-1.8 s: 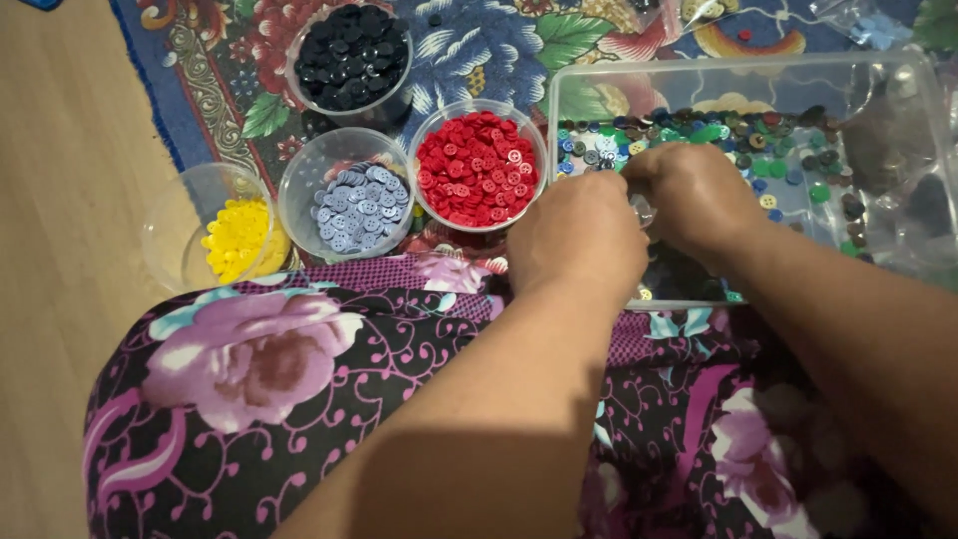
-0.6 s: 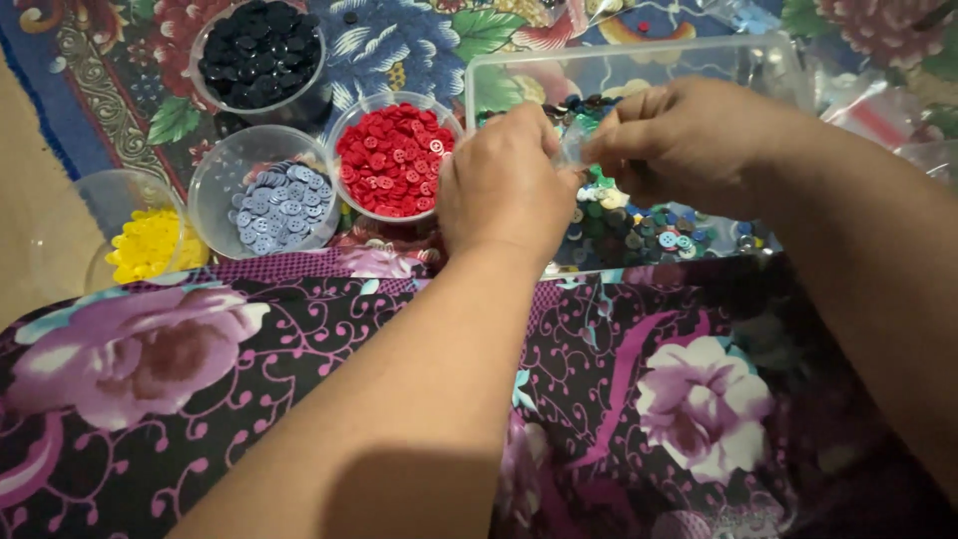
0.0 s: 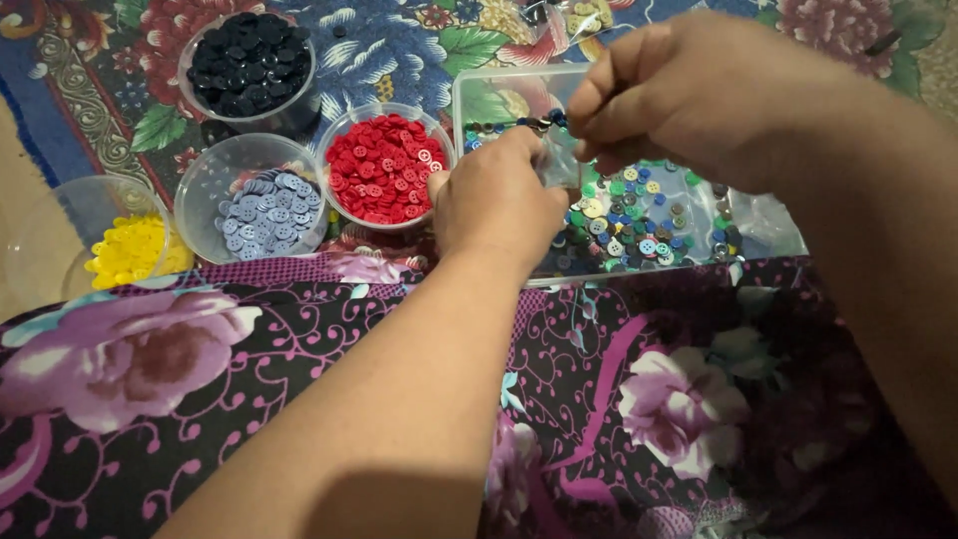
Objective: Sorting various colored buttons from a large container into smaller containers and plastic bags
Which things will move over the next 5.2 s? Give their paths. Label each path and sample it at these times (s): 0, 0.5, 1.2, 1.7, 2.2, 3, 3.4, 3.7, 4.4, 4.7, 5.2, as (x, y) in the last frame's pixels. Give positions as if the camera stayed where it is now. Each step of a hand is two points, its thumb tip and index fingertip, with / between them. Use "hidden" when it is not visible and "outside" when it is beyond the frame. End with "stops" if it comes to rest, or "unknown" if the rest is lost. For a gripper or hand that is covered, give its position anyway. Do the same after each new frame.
small clear zip bag with brown buttons: (558, 159) (562, 158) (565, 159) (544, 141) (542, 140) (551, 144) (554, 149) stops
left hand: (556, 195)/(544, 173) (559, 187)/(547, 161) (565, 189)/(548, 159) (547, 164)/(534, 140) (540, 169)/(532, 144) (547, 176)/(538, 147) (547, 176)/(540, 150) (551, 178)/(544, 154) (552, 173)/(542, 152) (554, 172)/(547, 154) (555, 176)/(545, 163)
right hand: (600, 134)/(585, 125) (614, 158)/(577, 134) (603, 113)/(571, 126) (637, 140)/(645, 147) (628, 189)/(609, 176) (590, 192)/(596, 178) (603, 169)/(610, 168) (581, 196)/(596, 182) (597, 159)/(596, 156) (586, 168)/(593, 155) (582, 174)/(576, 151)

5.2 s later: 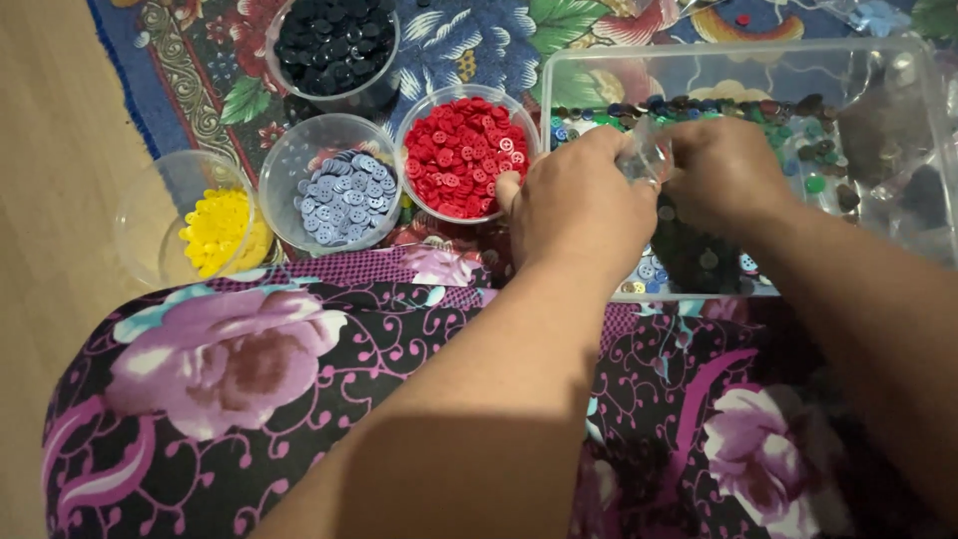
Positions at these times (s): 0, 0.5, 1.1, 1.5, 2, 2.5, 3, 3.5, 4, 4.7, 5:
right hand: (664, 174)/(659, 148) (664, 186)/(659, 167) (661, 178)/(673, 176) (658, 185)/(662, 168) (645, 197)/(651, 189) (646, 183)/(653, 167) (691, 168)/(679, 160) (705, 120)/(700, 112) (712, 135)/(684, 129) (677, 185)/(673, 168) (654, 184)/(667, 176)

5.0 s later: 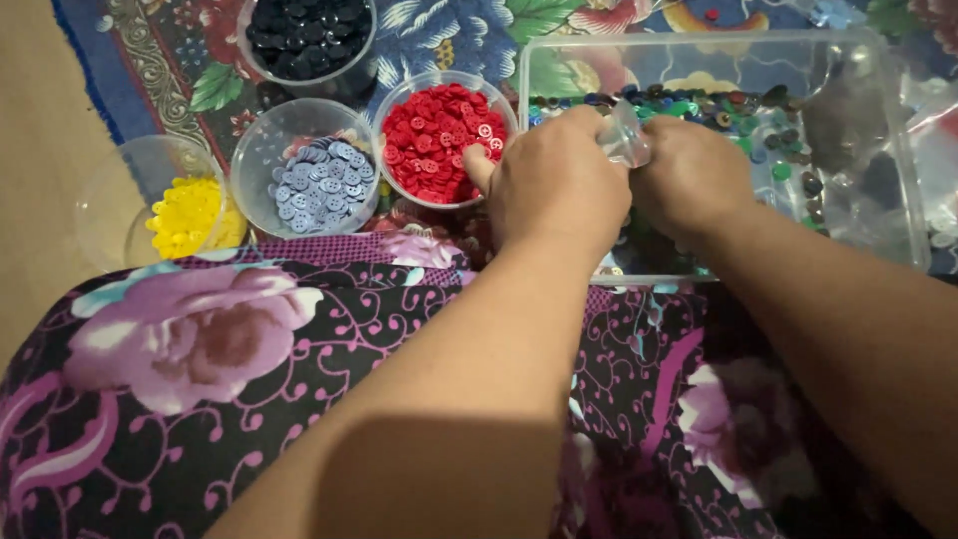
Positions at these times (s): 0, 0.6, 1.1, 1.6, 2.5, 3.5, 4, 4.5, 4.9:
small clear zip bag with brown buttons: (624, 138) (622, 137) (686, 174) (730, 146) (648, 178) (650, 197) (654, 196) (668, 179) (717, 198)
left hand: (616, 161)/(610, 133) (605, 168)/(610, 143) (673, 140)/(694, 145) (688, 171)/(694, 162) (651, 156)/(628, 127) (642, 169)/(632, 182) (649, 172)/(641, 187) (656, 208)/(652, 201) (660, 218)/(620, 169)
right hand: (629, 171)/(641, 164) (653, 120)/(655, 132) (699, 137)/(692, 77) (790, 53)/(753, 99) (683, 160)/(676, 170) (685, 171)/(683, 171) (675, 173)/(680, 186) (702, 144)/(695, 145) (902, 92)/(900, 89)

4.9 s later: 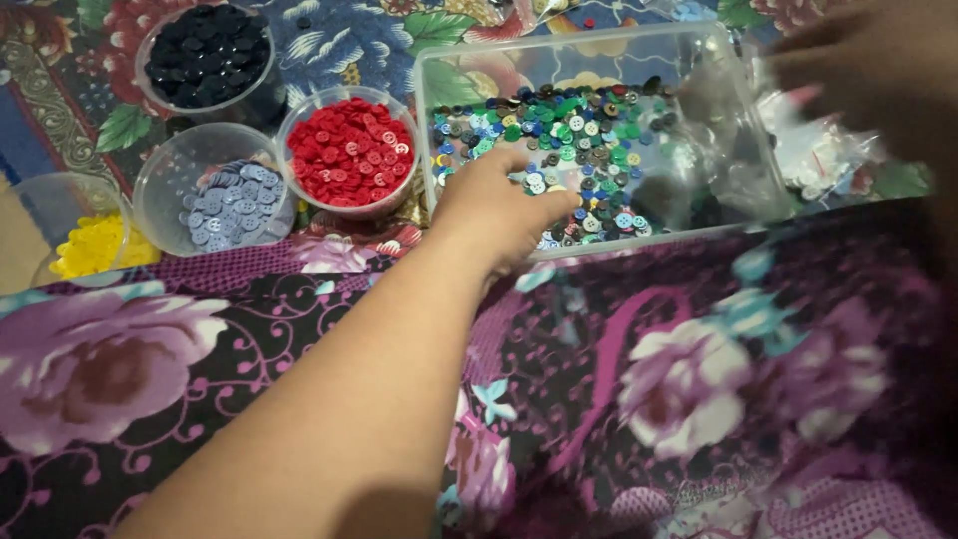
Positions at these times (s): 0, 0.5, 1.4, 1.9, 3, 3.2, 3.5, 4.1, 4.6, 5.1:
small clear zip bag with brown buttons: (616, 185) (671, 199) (671, 199) (671, 199) (671, 199) (671, 199) (671, 199) (671, 199) hidden hidden
clear packet of red-striped zip bags: (813, 142) (807, 120) (839, 116) (819, 133) (812, 214) (810, 226) (803, 229) (827, 199) stops
small empty clear zip bag: hidden hidden hidden hidden hidden hidden hidden (752, 126) (590, 155) (620, 153)
left hand: (568, 210)/(531, 168) (562, 213)/(527, 191) (552, 221)/(531, 205) (549, 220)/(530, 206) (554, 223)/(530, 207) (557, 227)/(526, 212) (557, 227)/(521, 213) (555, 221)/(528, 204) (552, 179)/(543, 176) (568, 236)/(535, 205)
right hand: (763, 78)/(764, 76) (798, 129)/(828, 75) (788, 130)/(809, 130) (869, 160)/(888, 133) (705, 202)/(748, 180) (704, 199)/(738, 179) (713, 198)/(733, 180) (807, 113)/(791, 121) (621, 171)/(624, 173) (634, 159)/(629, 156)

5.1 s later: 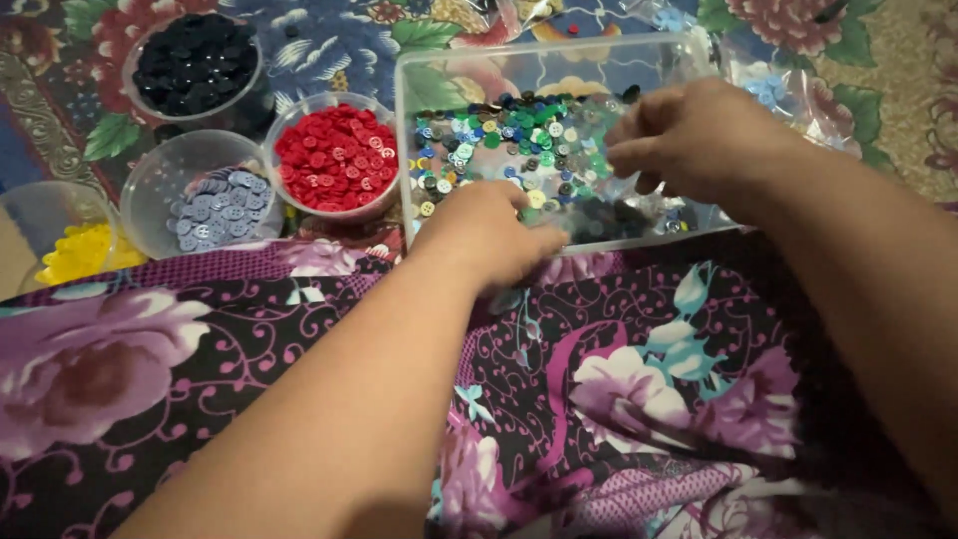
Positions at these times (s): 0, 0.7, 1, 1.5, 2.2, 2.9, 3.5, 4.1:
small empty clear zip bag: (602, 157) (533, 193) (532, 182) (531, 183) (554, 180) (513, 172) (494, 171) (500, 181)
left hand: (549, 240)/(518, 208) (531, 202)/(505, 179) (548, 222)/(523, 235) (512, 199)/(513, 204) (548, 216)/(539, 194) (510, 191)/(495, 144) (499, 191)/(475, 150) (503, 209)/(482, 162)
right hand: (615, 164)/(611, 161) (561, 195)/(578, 207) (545, 196)/(564, 217) (538, 196)/(555, 212) (552, 199)/(548, 198) (583, 152)/(580, 155) (627, 180)/(644, 165) (597, 177)/(583, 167)

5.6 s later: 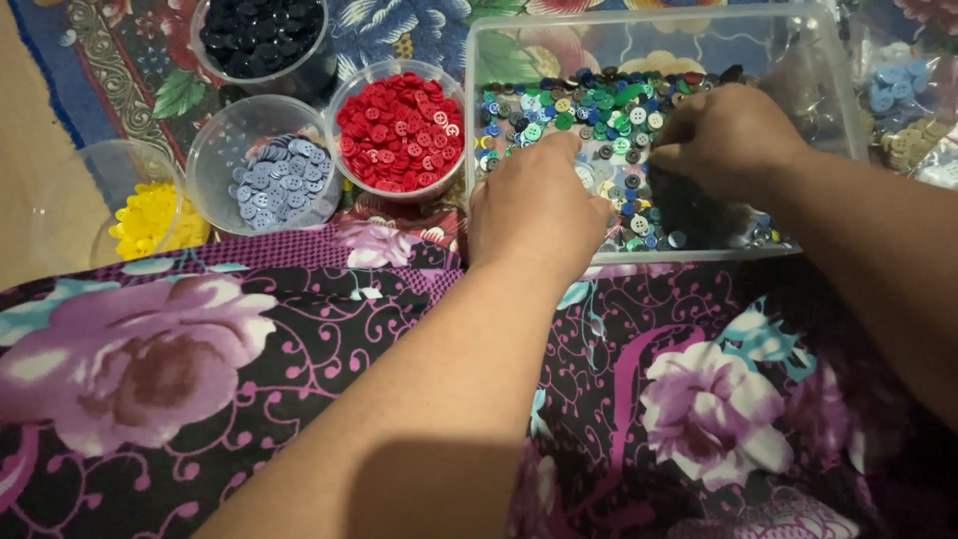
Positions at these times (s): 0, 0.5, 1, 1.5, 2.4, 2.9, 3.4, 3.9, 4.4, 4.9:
small empty clear zip bag: (593, 177) (594, 175) (592, 174) (594, 177) (574, 150) (575, 150) (574, 151) (571, 150) stops
left hand: (589, 205)/(568, 148) (593, 208)/(570, 153) (591, 208)/(571, 152) (594, 210)/(574, 158) (606, 219)/(576, 161) (606, 224)/(580, 168) (608, 220)/(577, 165) (602, 225)/(577, 166) (601, 222)/(575, 173) (596, 222)/(572, 174)
right hand: (664, 164)/(668, 149) (700, 140)/(695, 140) (703, 168)/(721, 160) (704, 104)/(705, 102) (641, 150)/(644, 140) (634, 142)/(640, 140) (635, 156)/(659, 132) (666, 120)/(666, 117) (636, 159)/(621, 146) (628, 160)/(615, 145)

